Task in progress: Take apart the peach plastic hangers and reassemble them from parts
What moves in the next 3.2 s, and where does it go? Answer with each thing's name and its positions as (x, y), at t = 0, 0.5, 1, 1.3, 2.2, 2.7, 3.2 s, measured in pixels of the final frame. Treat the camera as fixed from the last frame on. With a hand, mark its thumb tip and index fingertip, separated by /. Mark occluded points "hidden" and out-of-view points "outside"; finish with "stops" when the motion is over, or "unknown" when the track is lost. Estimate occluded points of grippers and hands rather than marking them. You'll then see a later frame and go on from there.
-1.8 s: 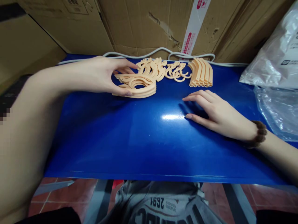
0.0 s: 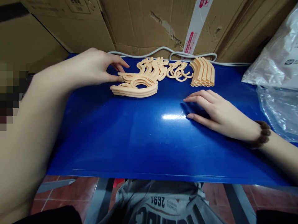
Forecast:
left hand: (129, 77)/(127, 70) (129, 75)/(128, 69) (115, 67)/(117, 61) (113, 49)/(118, 43) (133, 98)/(132, 53) (126, 95)/(126, 57) (125, 96)/(127, 60)

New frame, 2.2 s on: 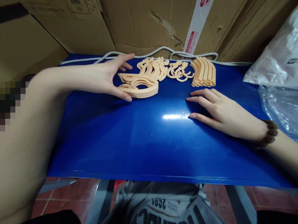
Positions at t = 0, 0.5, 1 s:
left hand: (134, 99)/(132, 53) (126, 95)/(127, 58) (126, 97)/(128, 60)

